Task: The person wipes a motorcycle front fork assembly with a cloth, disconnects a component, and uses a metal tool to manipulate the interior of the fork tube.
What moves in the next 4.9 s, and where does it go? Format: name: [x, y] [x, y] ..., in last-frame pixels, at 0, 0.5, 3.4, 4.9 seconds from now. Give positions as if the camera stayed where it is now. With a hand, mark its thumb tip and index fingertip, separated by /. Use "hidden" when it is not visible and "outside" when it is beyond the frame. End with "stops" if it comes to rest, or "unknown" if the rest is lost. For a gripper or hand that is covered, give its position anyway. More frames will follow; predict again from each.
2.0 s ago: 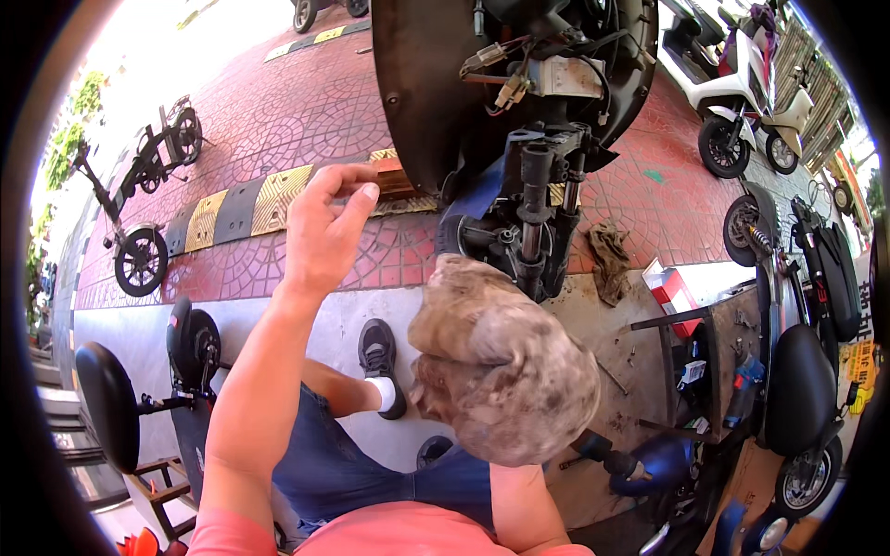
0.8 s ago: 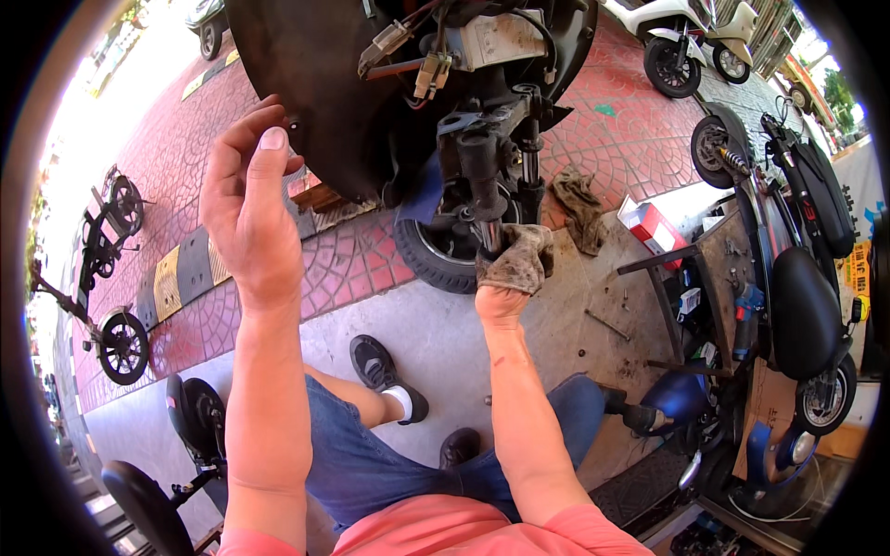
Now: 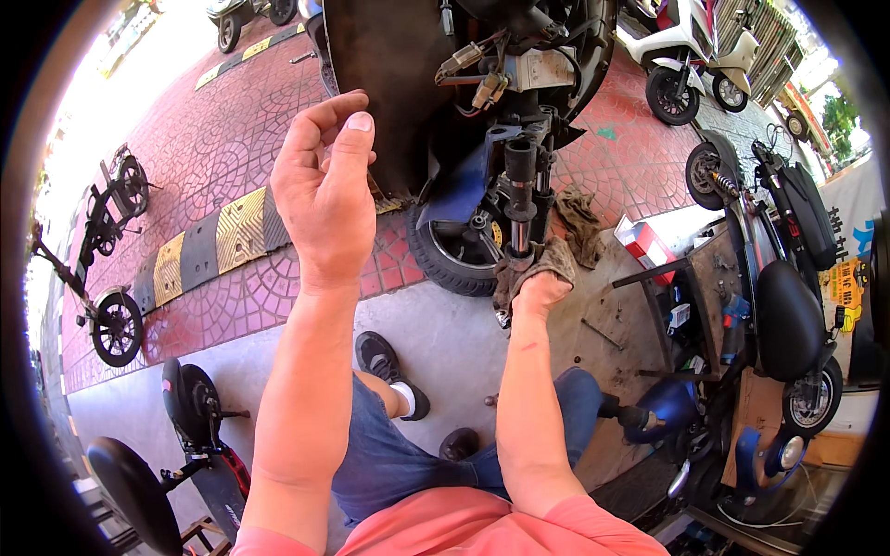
dirty brown rag: [540, 270] [525, 258] [452, 320] [550, 199]
black and chrome fork tube: [519, 229] [518, 230] [398, 261] [421, 258]
grimy chrome fork tube: [544, 188] [544, 188] [544, 188] [549, 166]
right hand: [558, 243]/[543, 240] [502, 264]/[510, 250] [483, 296]/[456, 293] [530, 187]/[526, 184]

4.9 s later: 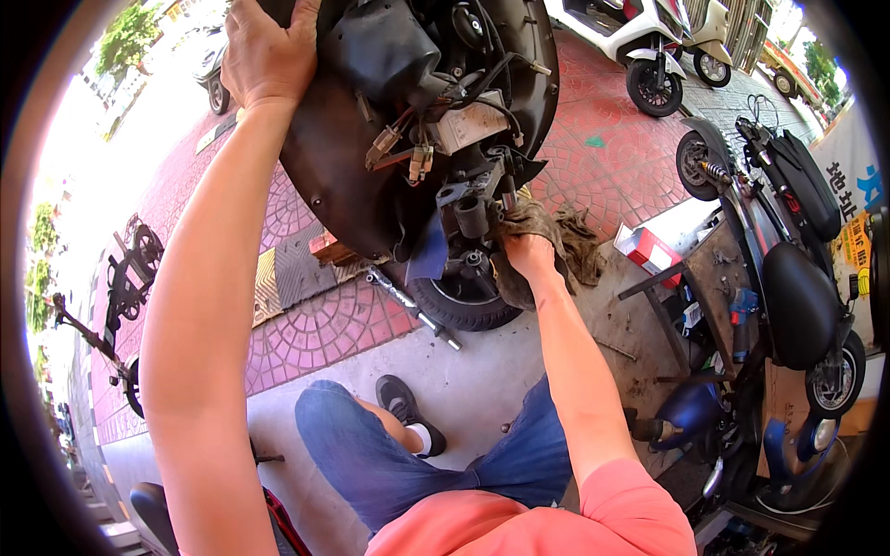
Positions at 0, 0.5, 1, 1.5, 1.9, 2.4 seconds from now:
dirty brown rag: [528, 234] [530, 211] [529, 205] [511, 247] [516, 250] [517, 253]
right hand: [507, 225]/[502, 223] [509, 196]/[507, 186] [488, 202]/[493, 187] [492, 190]/[491, 188] [495, 199]/[486, 191] [499, 202]/[487, 191]

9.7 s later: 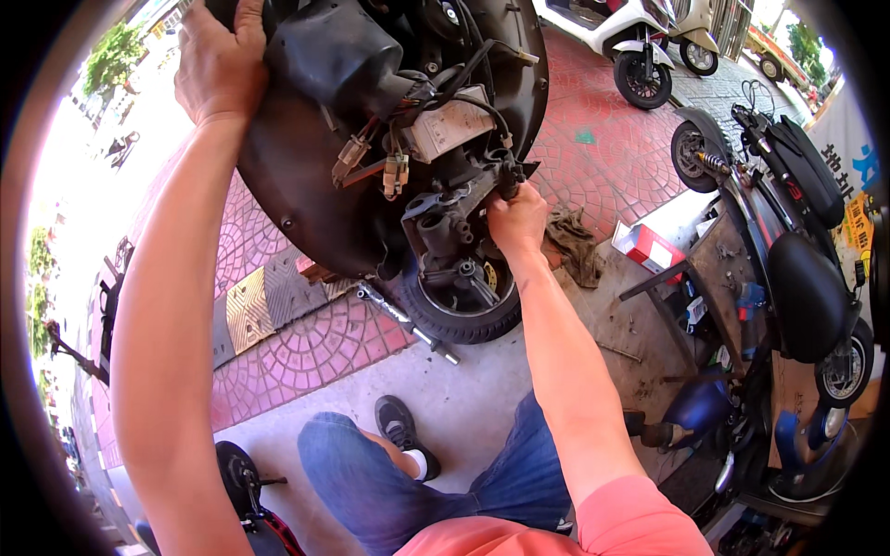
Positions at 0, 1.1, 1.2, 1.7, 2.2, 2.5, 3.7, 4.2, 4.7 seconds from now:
dirty brown rag: [545, 247] [523, 322] [524, 313] [516, 307] [512, 306] [511, 309] [496, 278] stops
grimy chrome fork tube: [509, 208] [529, 248] [534, 241] [543, 248] [525, 239] [510, 241] [522, 244] [517, 249] [519, 252]
left hand: outside/[199, 2] outside outside outside [230, 118]/[219, 91] [377, 256]/[398, 272] [404, 239]/[416, 254] stops
right hand: [493, 190]/[502, 190] [509, 229]/[508, 234] [511, 229]/[511, 234] [517, 237]/[518, 237] [508, 225]/[514, 230] [487, 226]/[502, 234] [499, 245]/[497, 234] [496, 256]/[492, 252] [498, 263]/[490, 253]

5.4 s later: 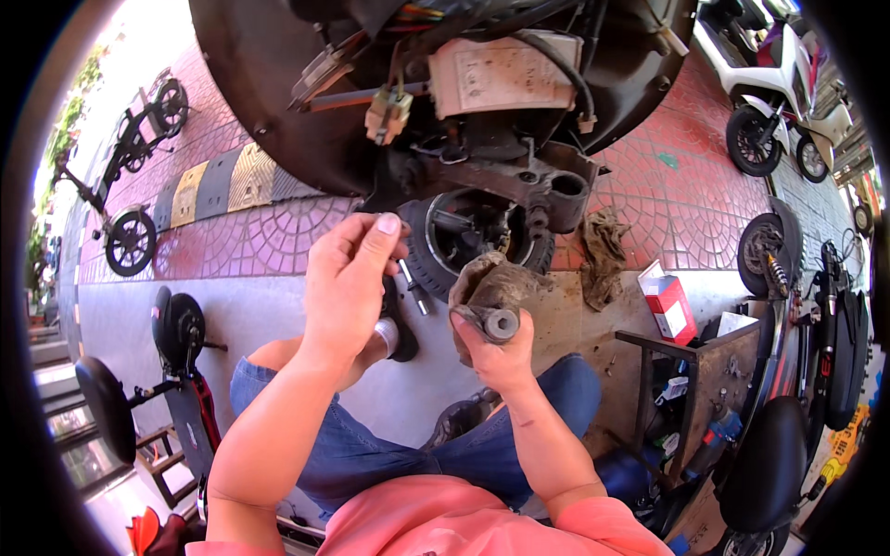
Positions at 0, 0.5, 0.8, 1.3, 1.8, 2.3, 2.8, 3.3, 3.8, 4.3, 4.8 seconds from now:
dirty brown rag: [492, 285] [363, 320] [353, 293] [312, 273] [284, 263] [309, 233] [311, 235] [321, 218] [314, 251] [317, 238] [332, 226]
grimy chrome fork tube: [492, 320] [354, 350] [302, 287] [286, 247] [277, 221] [271, 229] [269, 230] [277, 242] [276, 252] [287, 258] [272, 254]
left hand: [390, 221]/[400, 237] [337, 352]/[309, 368] [282, 275]/[255, 295] [269, 208]/[256, 220] [257, 191]/[246, 211] [248, 182]/[241, 197] [245, 187]/[241, 199] [233, 226]/[223, 244] [229, 239]/[217, 263] [236, 254]/[221, 272] [221, 244]/[213, 269]
right hand: [454, 315]/[462, 317] [330, 343]/[342, 343] [283, 283]/[292, 282] [275, 223]/[286, 220] [272, 222]/[286, 219] [324, 208]/[331, 192] [325, 212]/[330, 189] [307, 225]/[306, 220] [301, 246]/[307, 240] [314, 225]/[319, 232] [339, 205]/[331, 215]

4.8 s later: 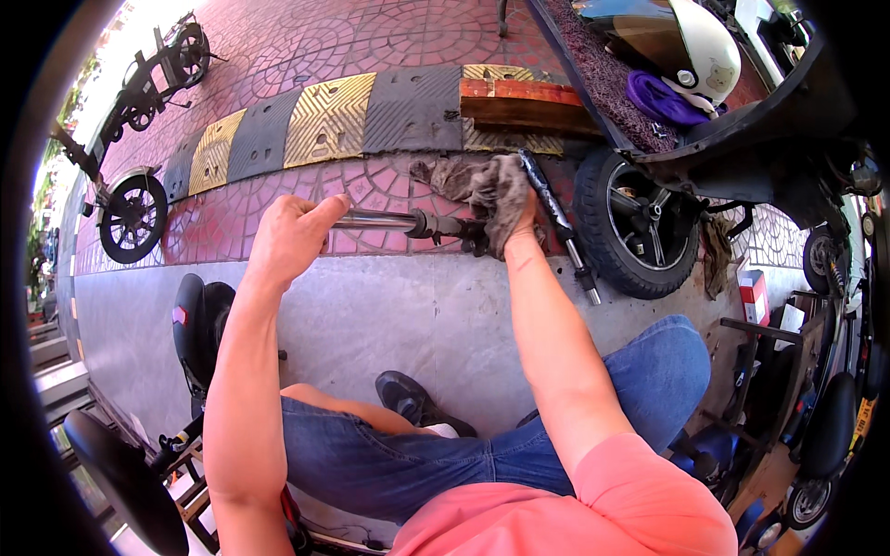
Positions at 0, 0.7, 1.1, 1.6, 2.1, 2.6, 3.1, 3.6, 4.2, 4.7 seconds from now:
dirty brown rag: [487, 190] [452, 202] [465, 190] [471, 185] [466, 189] [482, 186] [483, 186] [454, 188] [480, 188] [502, 166]
grimy chrome fork tube: [414, 224] [421, 229] [431, 231] [381, 230] [388, 251] [401, 255] [408, 237] [411, 239] [423, 239] [398, 228]
left hand: [335, 203]/[311, 249] [349, 206]/[324, 245] [387, 213]/[353, 239] [296, 226]/[291, 259] [315, 270]/[302, 303] [335, 279]/[309, 311] [355, 259]/[315, 285] [356, 273]/[315, 285] [358, 269]/[319, 276] [348, 261]/[318, 263]
right hand: [500, 163]/[485, 176] [458, 191]/[460, 196] [512, 177]/[510, 181] [470, 177]/[471, 188] [454, 193]/[469, 202] [480, 190]/[491, 195] [492, 183]/[483, 189] [449, 195]/[462, 200] [484, 177]/[496, 187] [488, 173]/[482, 153]

